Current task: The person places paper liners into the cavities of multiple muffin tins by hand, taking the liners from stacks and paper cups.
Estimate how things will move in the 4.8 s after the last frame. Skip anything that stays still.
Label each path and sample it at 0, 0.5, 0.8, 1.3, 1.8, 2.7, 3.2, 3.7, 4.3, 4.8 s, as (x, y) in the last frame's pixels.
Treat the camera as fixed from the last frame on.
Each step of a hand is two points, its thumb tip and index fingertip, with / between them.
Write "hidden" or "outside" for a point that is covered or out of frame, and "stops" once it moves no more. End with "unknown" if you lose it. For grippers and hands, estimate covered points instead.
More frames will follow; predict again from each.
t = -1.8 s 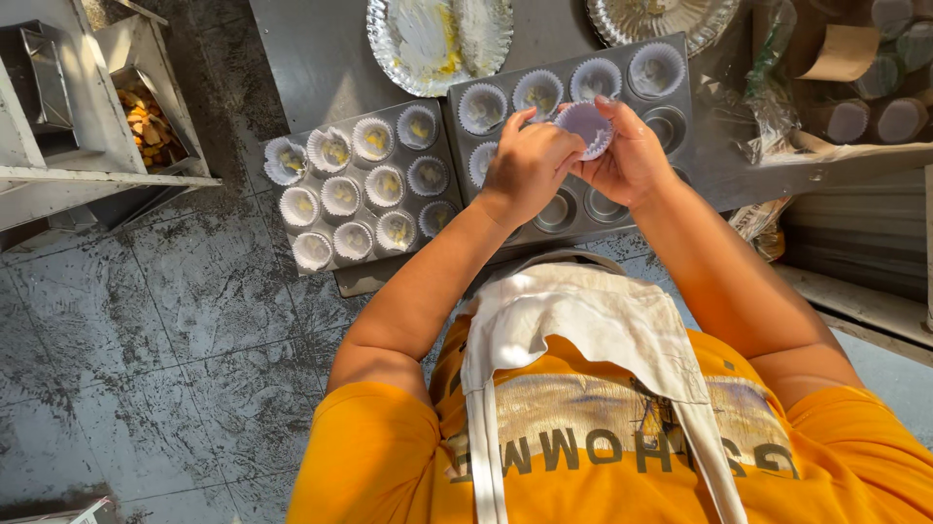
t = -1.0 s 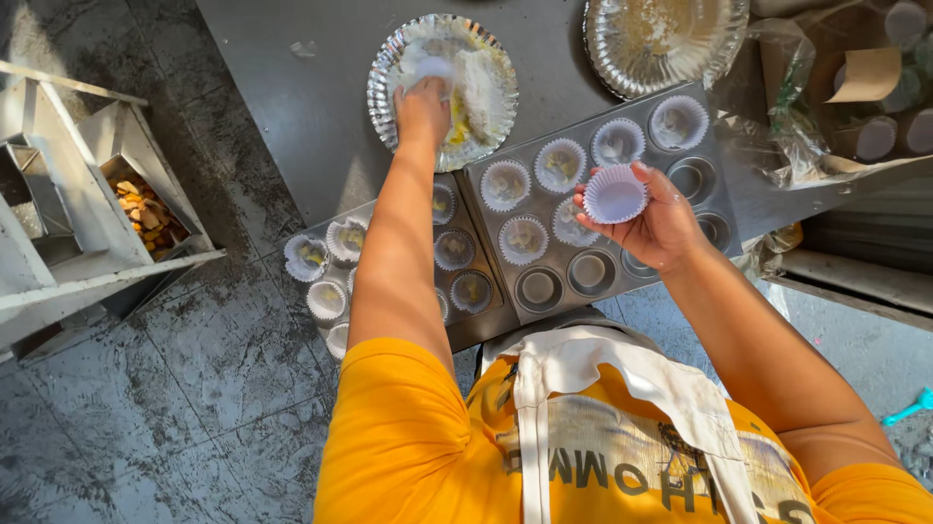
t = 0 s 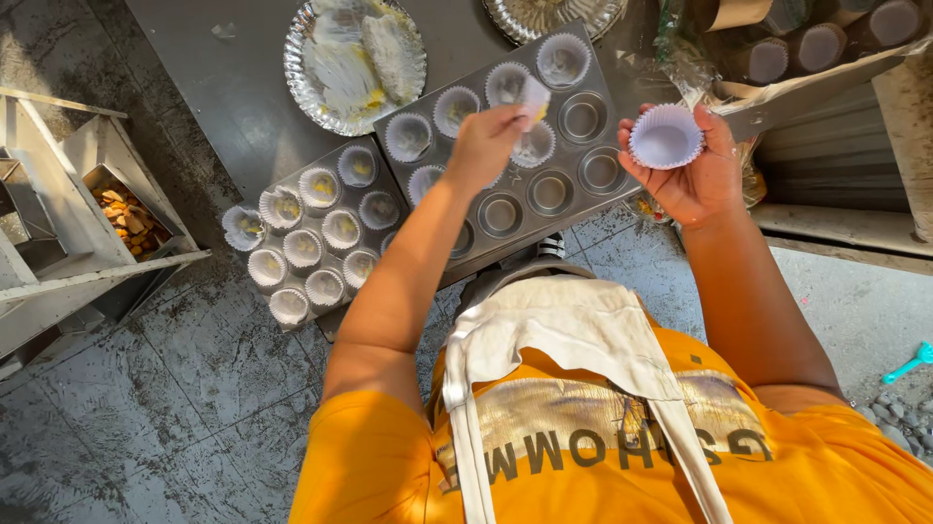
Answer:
stack of white paper liners: (665, 138) (698, 160) (637, 144) (519, 141) (536, 147) (548, 149) (556, 184) (533, 194) (527, 173) (556, 154)
white paper liner: (534, 100) (597, 114) (589, 103) stops
white paper liner: hidden hidden hidden (498, 139) (330, 41) (375, 158) (448, 240) (449, 230) (450, 215) (450, 215)
white paper liner: hidden hidden hidden hidden hidden hidden hidden hidden (500, 163) (374, 74)
left hand: (518, 128)/(524, 122) (593, 159)/(598, 131) (592, 164)/(600, 125) (495, 173)/(482, 163) (344, 58)/(347, 53) (360, 166)/(373, 161) (475, 273)/(458, 250) (490, 259)/(472, 230) (483, 190)/(474, 182) (388, 91)/(394, 88)
right hand: (706, 107)/(649, 113) (741, 130)/(682, 134) (673, 108)/(621, 122) (525, 102)/(491, 125) (551, 112)/(520, 129) (566, 114)/(524, 130) (569, 149)/(529, 162) (544, 160)/(510, 177) (535, 136)/(502, 154) (570, 120)/(539, 135)

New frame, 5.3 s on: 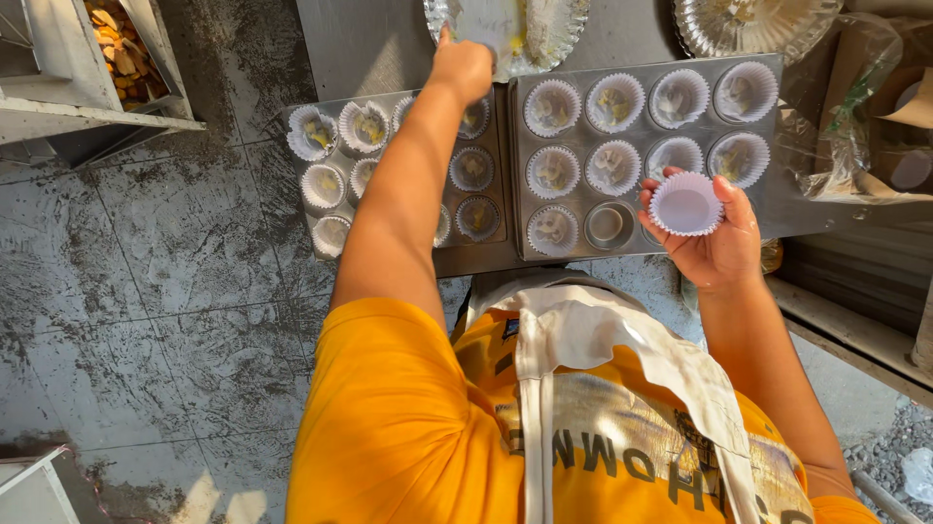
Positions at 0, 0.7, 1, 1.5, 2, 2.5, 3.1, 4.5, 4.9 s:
stack of white paper liners: (685, 205) (721, 216) (717, 225) (644, 201) (652, 169) (692, 202) (693, 195) (714, 213) (721, 222)
white paper liner: (474, 32) (585, 197) (581, 200) (588, 212) (597, 228) stops
white paper liner: hidden hidden hidden hidden (540, 43) outside (485, 4) hidden hidden
left hand: (484, 62)/(483, 56) (586, 232)/(593, 226) (596, 250)/(579, 232) (628, 237)/(639, 233) (526, 70)/(524, 70) (468, 8)/outside (483, 5)/(493, 14) (683, 249)/(719, 237) (700, 247)/(718, 244)
right hand: (724, 180)/(672, 175) (765, 191)/(702, 182) (757, 197)/(695, 191) (670, 169)/(626, 175) (682, 140)/(636, 143) (729, 180)/(684, 176) (733, 167)/(678, 165) (750, 199)/(710, 184) (754, 209)/(713, 191)

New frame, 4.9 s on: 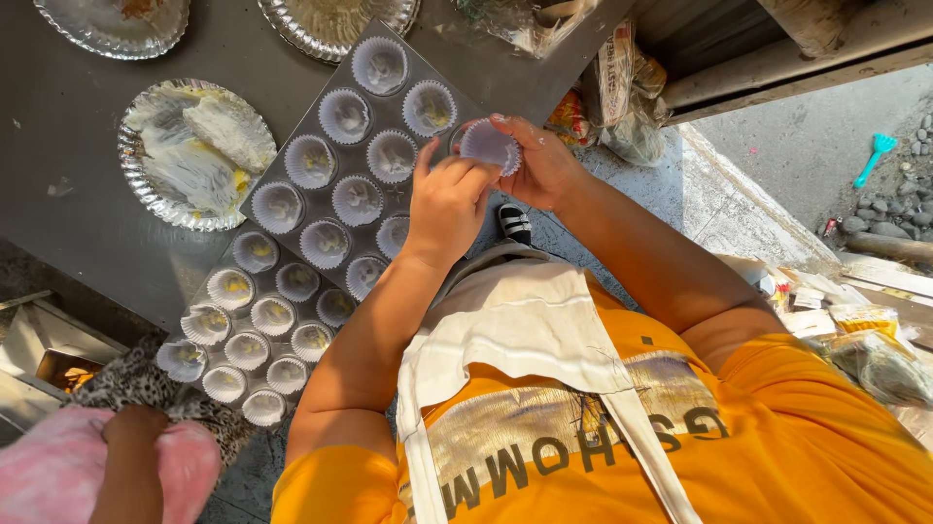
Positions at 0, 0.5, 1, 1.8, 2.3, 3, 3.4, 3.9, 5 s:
stack of white paper liners: (488, 147) (475, 138) (534, 166) (612, 150) (574, 133) (568, 117) (560, 116) (562, 114) (570, 111)
white paper liner: hidden (244, 101) (213, 112) (189, 98) (154, 133) (134, 154) (173, 182) (212, 124) (493, 140)
left hand: (491, 180)/(497, 168) (249, 115)/(240, 114) (223, 132)/(219, 130) (202, 124)/(198, 123) (177, 152)/(173, 147) (160, 168)/(157, 163) (220, 192)/(223, 190) (213, 143)/(216, 130) (521, 188)/(494, 159)
right hand: (501, 115)/(468, 128) (491, 90)/(447, 115) (555, 124)/(511, 144) (639, 111)/(588, 127) (604, 93)/(550, 109) (603, 74)/(548, 87) (590, 72)/(536, 90) (593, 68)/(537, 87) (602, 71)/(546, 86)

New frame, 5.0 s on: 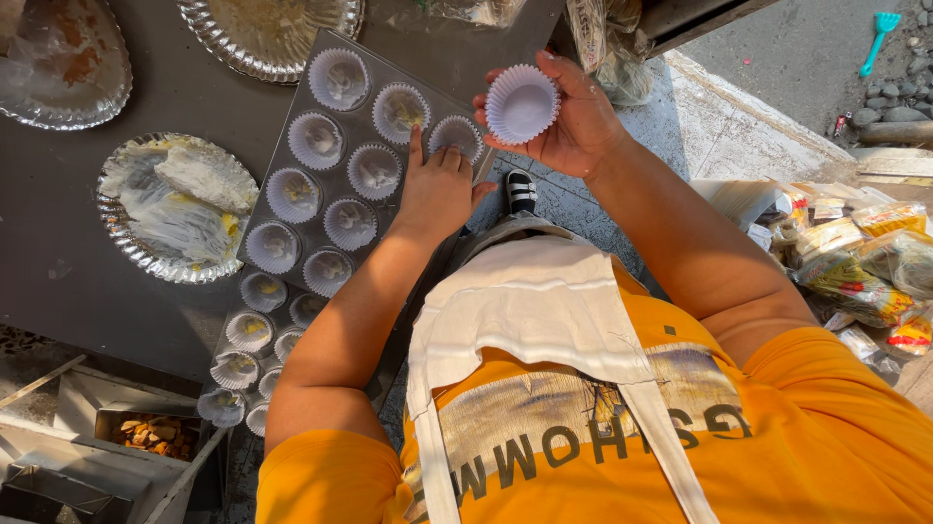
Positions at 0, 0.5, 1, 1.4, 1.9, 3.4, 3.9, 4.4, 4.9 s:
stack of white paper liners: (522, 103) (496, 105) (536, 110) (565, 103) (485, 100) (384, 171) (321, 339) (325, 315) (321, 327)
large metal muffin tin: (360, 186) (360, 186) (360, 186) (360, 186) (362, 200) (254, 320) (239, 417) (252, 385) (200, 449)
white paper liner: (401, 112) (401, 112) (401, 112) (401, 112) (401, 112) (273, 266) (248, 387) (264, 345) (217, 406)
white paper liner: (385, 306) (385, 306) (385, 306) (385, 306) (385, 306) (263, 442) (254, 506) (266, 464) (216, 522)
white paper liner: (406, 259) (406, 259) (406, 259) (406, 259) (406, 259) (288, 391) (271, 467) (284, 426) (233, 485)
white paper liner: (429, 209) (429, 209) (429, 209) (429, 209) (429, 209) (313, 343) (286, 434) (298, 394) (245, 456)
white paper liner: (455, 140) (458, 145) (467, 139) (462, 145) (452, 156) (364, 251) (317, 375) (320, 352) (260, 422)
left hand: (493, 184)/(462, 157) (268, 277)/(259, 276) (511, 179)/(476, 136) (511, 177)/(477, 149) (270, 304)/(252, 299) (257, 363)/(254, 354) (257, 435)/(253, 430) (268, 396)/(268, 390) (236, 413)/(218, 413)
right hand: (547, 56)/(493, 79) (490, 73)/(470, 79) (540, 78)/(512, 76) (570, 68)/(536, 71) (471, 69)/(459, 90) (357, 163)/(351, 170) (292, 342)/(305, 339) (297, 315)/(309, 306) (291, 321)/(293, 316)

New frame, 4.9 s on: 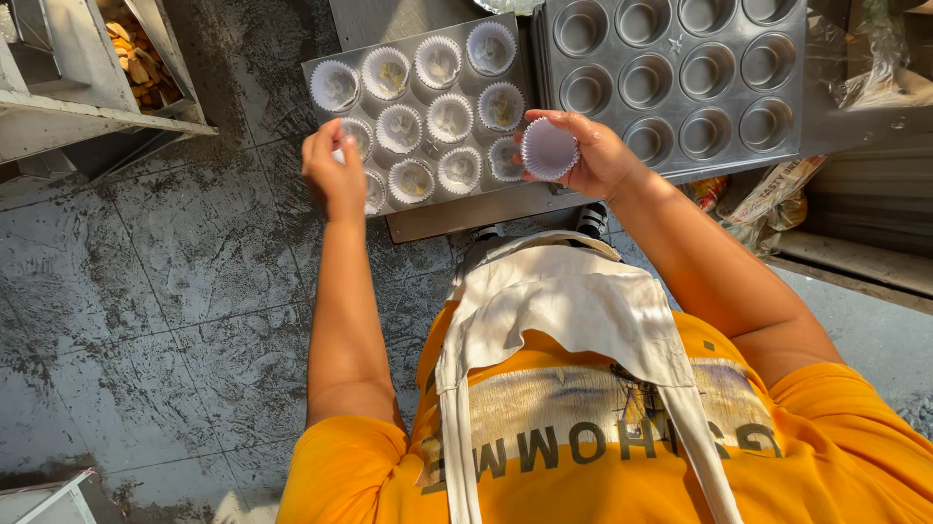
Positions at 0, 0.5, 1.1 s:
stack of white paper liners: (550, 148) (619, 134) (648, 120)
left hand: (350, 138)/(338, 120) (611, 171)/(621, 158) (633, 130)/(621, 122)
right hand: (554, 115)/(528, 117) (634, 96)/(587, 109) (668, 68)/(617, 95)

